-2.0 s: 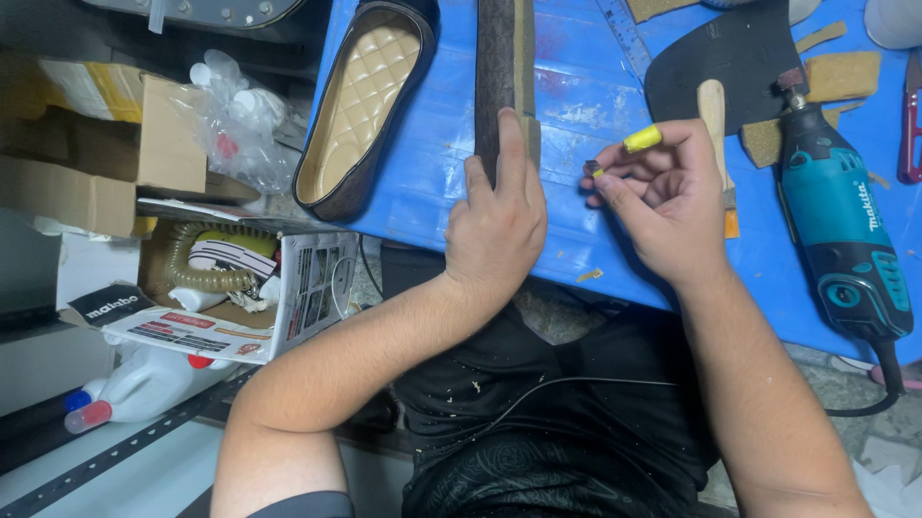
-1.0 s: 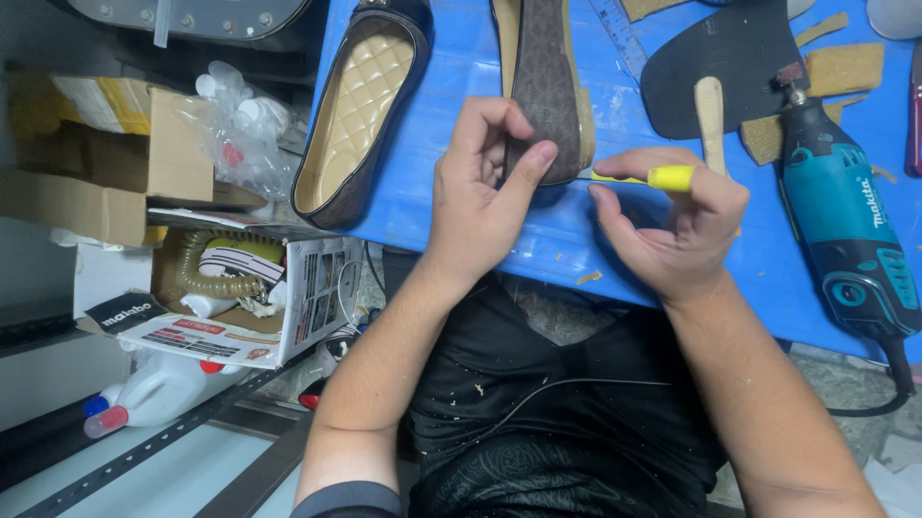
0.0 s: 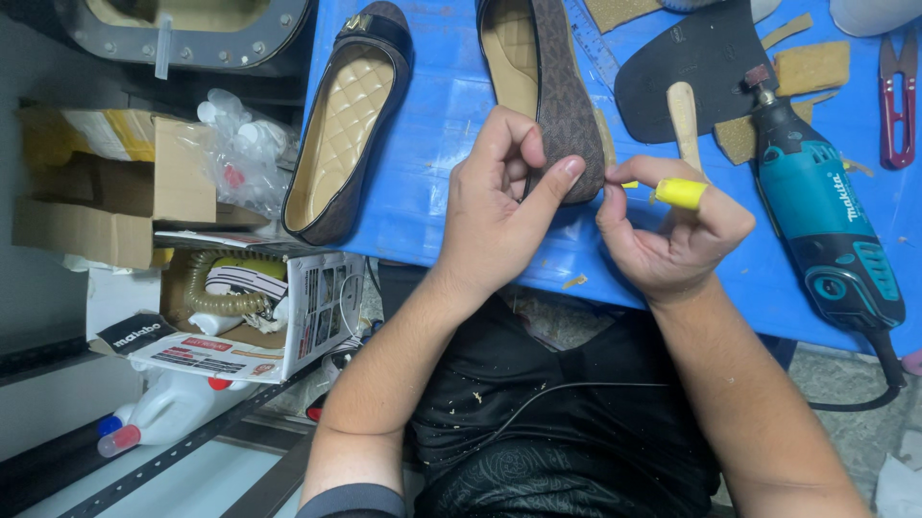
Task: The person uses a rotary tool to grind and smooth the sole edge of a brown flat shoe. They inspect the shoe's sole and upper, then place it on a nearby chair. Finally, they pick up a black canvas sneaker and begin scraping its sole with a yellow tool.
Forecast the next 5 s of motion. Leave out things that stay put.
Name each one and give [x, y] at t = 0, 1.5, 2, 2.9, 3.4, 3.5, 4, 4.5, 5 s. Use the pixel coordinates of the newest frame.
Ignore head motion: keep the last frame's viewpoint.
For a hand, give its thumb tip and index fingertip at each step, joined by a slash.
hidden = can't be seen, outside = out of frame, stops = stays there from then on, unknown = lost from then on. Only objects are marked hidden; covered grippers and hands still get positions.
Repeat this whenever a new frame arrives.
brown flat shoe with gold insole: [547, 86] [547, 86] [548, 87] [537, 114] [538, 151] [515, 163] [393, 149] [279, 92] [279, 92]
brown flat shoe with gold insole: [347, 125] [347, 125] [347, 125] [347, 125] [347, 125] [347, 125] [368, 86] [462, 26] [515, 38]
thin yellow craft blade: [631, 186] [645, 184] [623, 184] hidden hidden hidden [515, 184] stops
left hand: [573, 162]/[538, 159] [557, 165]/[513, 172] [558, 162]/[518, 176] [584, 211]/[570, 207] [465, 239]/[418, 210] [357, 241]/[305, 214] [288, 191]/[305, 161] [408, 142]/[418, 98] [482, 156]/[481, 98]
right hand: [605, 185]/[673, 180] [614, 178]/[706, 171] [613, 183]/[704, 180] [647, 194]/[683, 126] [593, 197]/[639, 146] [575, 207]/[616, 150] [432, 180]/[463, 149] [485, 138]/[512, 76] [547, 95]/[576, 74]

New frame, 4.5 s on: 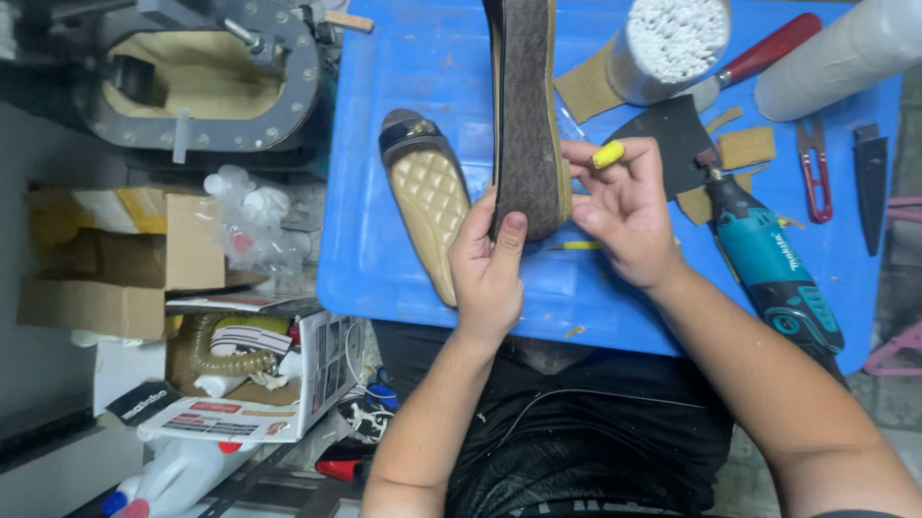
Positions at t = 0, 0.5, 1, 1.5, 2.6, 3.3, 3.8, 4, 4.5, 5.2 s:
brown flat shoe with gold insole: [524, 108] [565, 116] [562, 128] [576, 172] [546, 156] [523, 188] [519, 189] [512, 168] [517, 140] [508, 159]
thin yellow craft blade: [578, 245] [578, 245] [578, 245] [578, 245] [578, 245] [652, 186] [640, 170] stops
teal Makita rotary tool: [771, 266] [771, 266] [771, 266] [771, 266] [771, 266] [771, 266] [768, 242] [791, 248] [617, 196] [638, 174]
left hand: [520, 216]/[519, 178] [578, 225]/[571, 177] [575, 218]/[579, 205] [570, 145]/[566, 114] [561, 240]/[553, 231] [507, 282]/[519, 268] [542, 295]/[529, 236] [528, 270]/[526, 217] [533, 254]/[546, 239] [521, 240]/[504, 197]
right hand: [580, 211]/[603, 163] [622, 174]/[643, 156] [597, 211]/[679, 184] [639, 208]/[701, 150] [619, 217]/[652, 189] [653, 198]/[687, 170] [727, 271]/[821, 222] [752, 263]/[843, 210] [614, 183]/[586, 155] [611, 161]/[619, 144]

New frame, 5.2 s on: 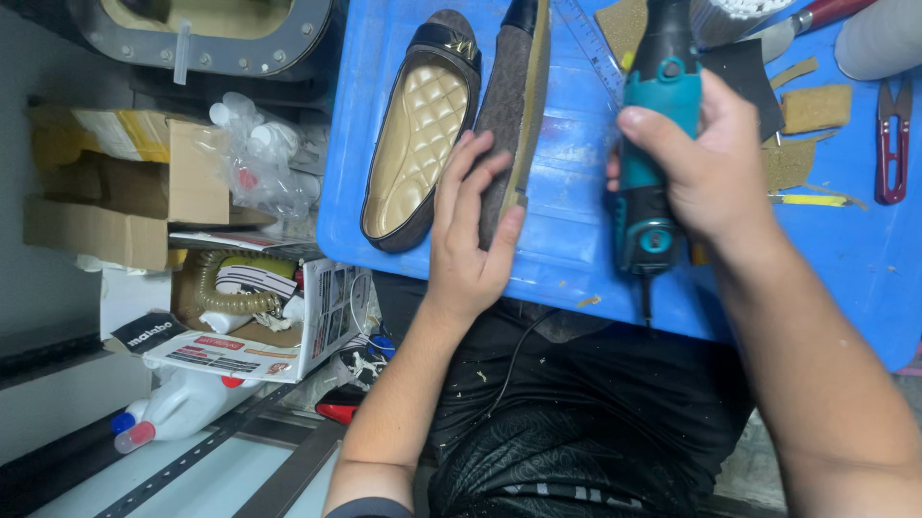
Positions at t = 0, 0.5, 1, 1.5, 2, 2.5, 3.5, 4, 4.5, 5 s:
brown flat shoe with gold insole: [511, 118] [513, 132] [537, 129] stops
teal Makita rotary tool: [655, 137] [728, 223] [651, 236] [647, 234] [639, 239] [638, 243] [644, 233] [636, 251] [629, 260] [628, 267]
left hand: [519, 207]/[503, 158] [520, 195]/[486, 161] [530, 178]/[519, 150] [532, 178]/[510, 143] [529, 181]/[516, 144] [529, 178]/[512, 143] stops
right hand: [625, 120]/[636, 100] [702, 268]/[728, 173] [630, 271]/[640, 188] [624, 269]/[636, 183] [622, 272]/[627, 183] [618, 275]/[623, 187] [629, 266]/[633, 181] [619, 283]/[621, 198] [617, 288]/[619, 207] [614, 298]/[617, 217]

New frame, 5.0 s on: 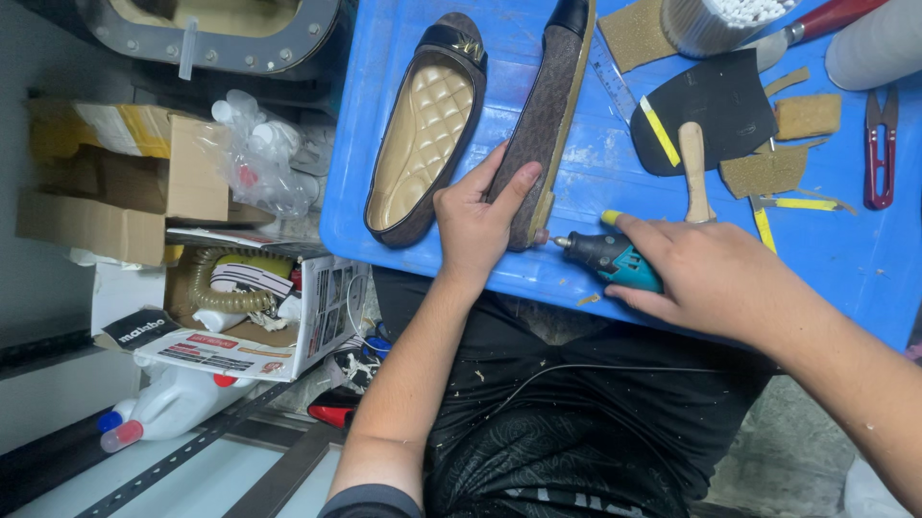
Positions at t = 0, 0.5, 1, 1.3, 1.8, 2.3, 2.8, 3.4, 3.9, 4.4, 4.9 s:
brown flat shoe with gold insole: [543, 124] [543, 125] [543, 124] [543, 123] [542, 122] [537, 134] [497, 286] [465, 408] [470, 334] [457, 324] [445, 336]
teal Makita rotary tool: [627, 263] [635, 238] [630, 246] [638, 230] [630, 253] [682, 246] [686, 345] [618, 406] [638, 330] [585, 343] [558, 368]
left hand: [534, 171]/[514, 139] [533, 171]/[513, 138] [532, 172]/[516, 140] [531, 168]/[513, 135] [531, 170]/[517, 140] [530, 227]/[514, 204] [469, 336]/[469, 309] [471, 470]/[455, 443] [468, 352]/[457, 333] [462, 337]/[442, 325] [449, 344]/[436, 334]
right hand: [611, 295]/[615, 217] [615, 270]/[631, 187] [612, 279]/[622, 196] [621, 261]/[637, 180] [613, 283]/[622, 200] [647, 279]/[671, 193] [653, 383]/[675, 293] [594, 441]/[588, 356] [622, 370]/[601, 308] [568, 385]/[562, 309] [541, 409]/[535, 333]

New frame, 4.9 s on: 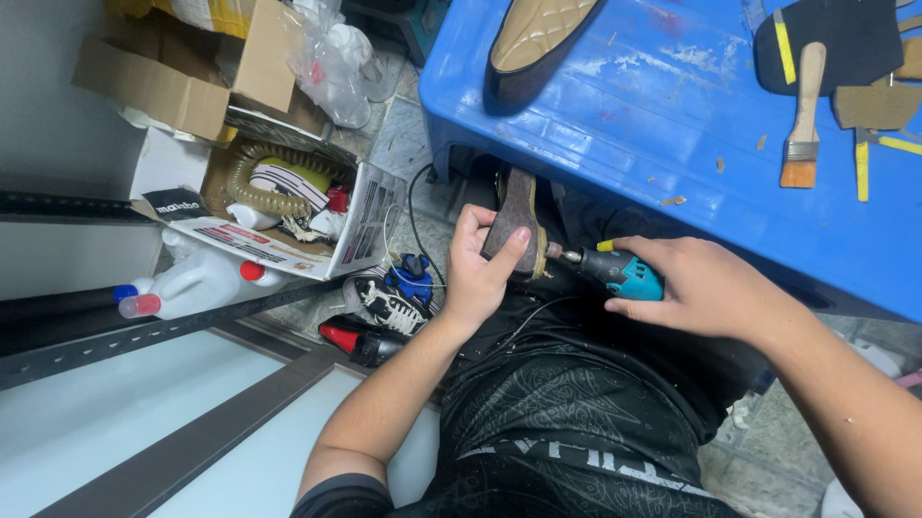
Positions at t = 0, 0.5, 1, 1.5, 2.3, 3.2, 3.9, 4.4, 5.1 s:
brown flat shoe with gold insole: [517, 227] [515, 228] [515, 226] [515, 227] [517, 228] [517, 228] [517, 226] [517, 224] [534, 216]
teal Makita rotary tool: [630, 276] [625, 275] [625, 281] [623, 283] [631, 268] [624, 279] [624, 273] [622, 280] [666, 248]
left hand: [522, 234]/[506, 226] [520, 234]/[503, 226] [520, 232]/[503, 224] [521, 233]/[504, 223] [520, 230]/[507, 223] [522, 231]/[507, 224] [520, 228]/[507, 221] [519, 227]/[508, 221] [547, 184]/[542, 176]
right hand: [606, 313]/[607, 244] [609, 309]/[604, 243] [603, 315]/[603, 250] [604, 317]/[601, 253] [610, 305]/[609, 238] [608, 315]/[599, 249] [604, 308]/[604, 244] [602, 317]/[598, 252] [642, 283]/[640, 214]

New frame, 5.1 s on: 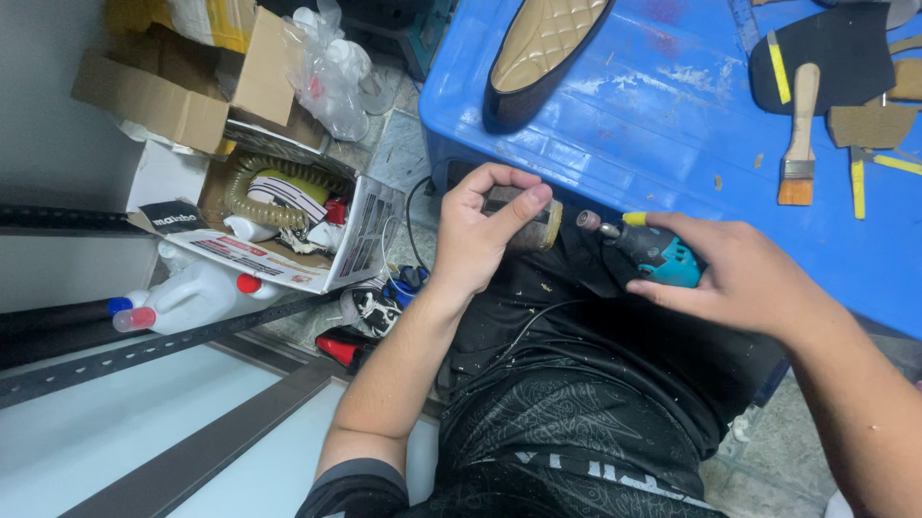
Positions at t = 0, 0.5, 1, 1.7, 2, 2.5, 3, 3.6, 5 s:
brown flat shoe with gold insole: [529, 226] [533, 228] [530, 229] [531, 229] [531, 229] [532, 228] [534, 226] [536, 227] [547, 203]
teal Makita rotary tool: [663, 258] [657, 242] [649, 247] [647, 249] [657, 239] [653, 244] [654, 251] [652, 246] [701, 216]
left hand: [542, 194]/[537, 184] [547, 185]/[547, 179] [543, 185]/[544, 179] [544, 182]/[544, 178] [545, 181]/[545, 178] [547, 181]/[547, 176] [548, 180]/[547, 177] [550, 179]/[551, 177] [577, 153]/[584, 129]
right hand: [638, 293]/[636, 222] [625, 280]/[631, 212] [615, 284]/[621, 218] [619, 286]/[621, 214] [627, 276]/[632, 203] [628, 282]/[632, 210] [629, 290]/[630, 217] [626, 284]/[632, 211] [672, 253]/[676, 184]

